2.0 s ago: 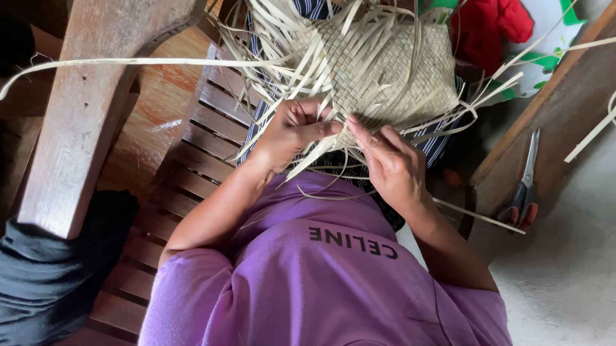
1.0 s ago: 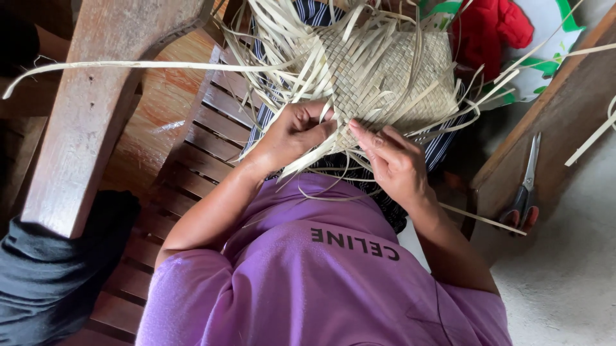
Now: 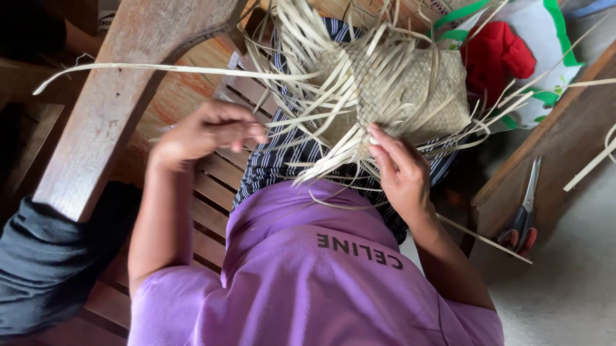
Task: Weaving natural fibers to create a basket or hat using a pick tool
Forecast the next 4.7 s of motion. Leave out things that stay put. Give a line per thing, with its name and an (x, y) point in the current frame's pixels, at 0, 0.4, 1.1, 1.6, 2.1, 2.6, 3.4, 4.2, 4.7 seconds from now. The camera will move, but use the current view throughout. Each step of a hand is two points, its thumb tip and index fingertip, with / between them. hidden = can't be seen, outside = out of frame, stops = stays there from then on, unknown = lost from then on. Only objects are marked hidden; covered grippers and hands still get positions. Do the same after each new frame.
partly woven straw basket: (390, 94) (393, 91) (396, 91) (397, 93) (398, 93) (402, 94) (409, 96) (408, 98) (405, 90)
white-handled pick tool: (372, 139) (371, 134) (376, 133) (379, 134) (379, 134) (386, 140) (384, 152) hidden hidden
left hand: (257, 131)/(265, 138) (290, 132)/(298, 118) (343, 148)/(352, 143) (355, 120)/(361, 113) (353, 122)/(359, 115) (360, 130)/(364, 121) (372, 130)/(351, 135) (360, 136)/(351, 119) (357, 118)/(348, 104)
right hand: (372, 148)/(367, 128) (372, 144)/(371, 119) (377, 145)/(376, 123) (375, 146)/(374, 120) (374, 146)/(373, 122) (385, 148)/(386, 125) (389, 158)/(375, 138) (385, 175)/(372, 147) (385, 183)/(378, 157)

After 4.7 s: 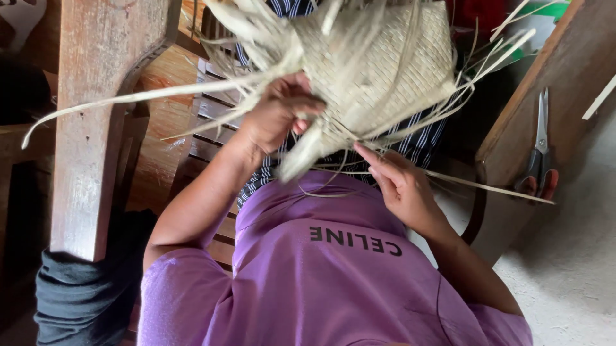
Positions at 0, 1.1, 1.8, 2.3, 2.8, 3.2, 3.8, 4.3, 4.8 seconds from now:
partly woven straw basket: (368, 65) (346, 62) (353, 60) (354, 64) (355, 80) (358, 86) (348, 74) (345, 60) (342, 72)
white-handled pick tool: hidden (324, 138) (340, 152) (355, 133) (346, 125) (349, 139) (376, 119) (358, 121) (345, 131)
left hand: (325, 109)/(312, 95) (317, 117)/(311, 107) (312, 101)/(306, 102) (304, 100)/(308, 109) (299, 106)/(307, 118) (309, 97)/(307, 123) (347, 72)/(323, 89) (304, 101)/(306, 98) (304, 104)/(294, 116)
right hand: (371, 169)/(355, 144) (326, 116)/(317, 111) (350, 132)/(341, 126) (339, 142)/(348, 120) (332, 136)/(332, 133) (338, 138)/(344, 138) (359, 129)/(360, 133) (341, 126)/(342, 130) (328, 132)/(332, 134)

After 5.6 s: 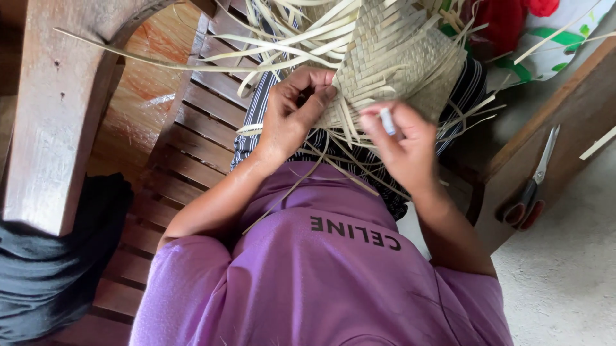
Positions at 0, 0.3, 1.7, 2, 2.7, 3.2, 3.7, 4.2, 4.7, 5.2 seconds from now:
partly woven straw basket: (387, 72) (380, 67) (370, 82) (373, 72) (397, 50) (404, 50) (405, 48) (404, 48) (405, 48) (403, 43)
white-handled pick tool: (386, 119) (415, 53) (345, 123) (368, 119) (352, 159) (360, 149) (368, 150) (368, 149) hidden hidden
left hand: (332, 90)/(338, 86) (324, 93)/(325, 104) (316, 95)/(319, 92) (330, 78)/(332, 83) (337, 94)/(346, 77) (336, 99)/(343, 85) (335, 99)/(341, 84) (336, 98)/(339, 86) (339, 91)/(340, 90) (334, 89)/(333, 93)
right hand: (369, 109)/(367, 108) (395, 63)/(397, 53) (331, 129)/(338, 131) (357, 120)/(360, 119) (353, 154)/(345, 123) (362, 148)/(355, 112) (369, 147)/(363, 112) (370, 148)/(361, 112) (369, 145)/(356, 107) (365, 134)/(350, 103)

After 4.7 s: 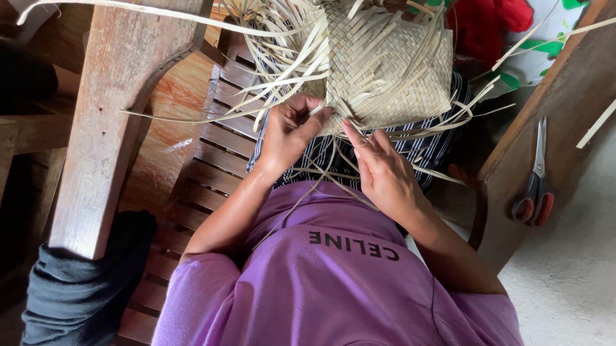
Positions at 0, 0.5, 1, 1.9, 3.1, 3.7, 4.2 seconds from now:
left hand: (328, 110)/(329, 110) (323, 109)/(324, 113) (330, 116)/(328, 115) (320, 112)/(326, 113) (321, 117)/(326, 113) (328, 106)/(322, 119) (329, 110)/(316, 125)
right hand: (361, 155)/(344, 123) (358, 147)/(339, 121) (348, 141)/(335, 118) (357, 145)/(337, 118) (349, 137)/(327, 111) (358, 149)/(335, 121) (357, 153)/(334, 121)

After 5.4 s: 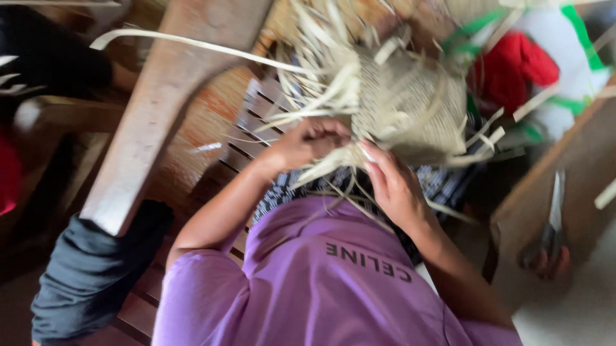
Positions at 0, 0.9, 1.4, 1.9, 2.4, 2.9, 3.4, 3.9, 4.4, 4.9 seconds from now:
partly woven straw basket: (399, 108) (389, 123) (391, 127) (390, 123) (402, 111) (403, 110) (405, 110) (405, 109) (404, 115) (411, 119)
white-handled pick tool: (367, 154) (361, 155) (366, 162) (369, 156) (371, 154) (373, 154) (374, 155) (379, 155) (368, 155) (377, 168)
left hand: (346, 142)/(356, 142) (337, 135)/(348, 133) (344, 146)/(352, 146) (347, 179)/(354, 180) (346, 136)/(351, 128) (355, 135)/(357, 129) (358, 134)/(359, 127) (355, 132)/(357, 133) (367, 141)/(356, 141) (368, 146)/(362, 150)
right hand: (365, 165)/(358, 142) (365, 164)/(359, 131) (367, 172)/(362, 145) (372, 168)/(367, 147) (373, 165)/(367, 140) (374, 164)/(366, 139) (375, 165)/(366, 138) (379, 167)/(377, 148) (376, 168)/(368, 142) (381, 182)/(379, 156)

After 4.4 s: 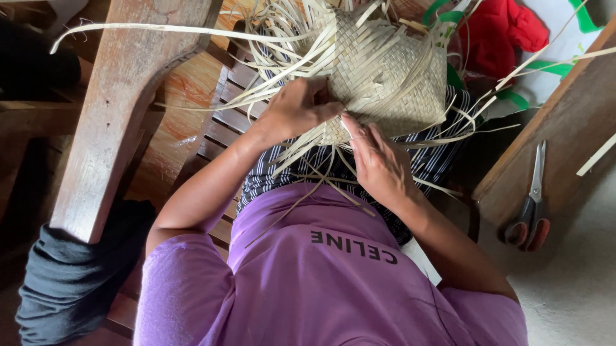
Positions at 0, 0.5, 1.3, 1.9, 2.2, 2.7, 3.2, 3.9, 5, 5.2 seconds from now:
white-handled pick tool: (346, 127) (355, 140) (380, 163) (391, 145) (365, 136) (375, 132) (367, 130) (365, 143) (357, 142) (356, 142)
left hand: (343, 111)/(332, 113) (343, 117)/(338, 122) (336, 89)/(331, 89) (335, 106)/(335, 104) (333, 120)/(333, 104) (343, 103)/(336, 104) (322, 84)/(330, 102) (329, 109)/(336, 103) (331, 112)/(331, 110) (336, 123)/(337, 116)
right hand: (356, 141)/(344, 112) (362, 155)/(357, 127) (383, 174)/(377, 157) (371, 149)/(373, 138) (352, 134)/(361, 133) (358, 138)/(363, 143) (368, 133)/(366, 121) (370, 142)/(352, 113) (361, 139)/(346, 119) (358, 140)/(347, 122)

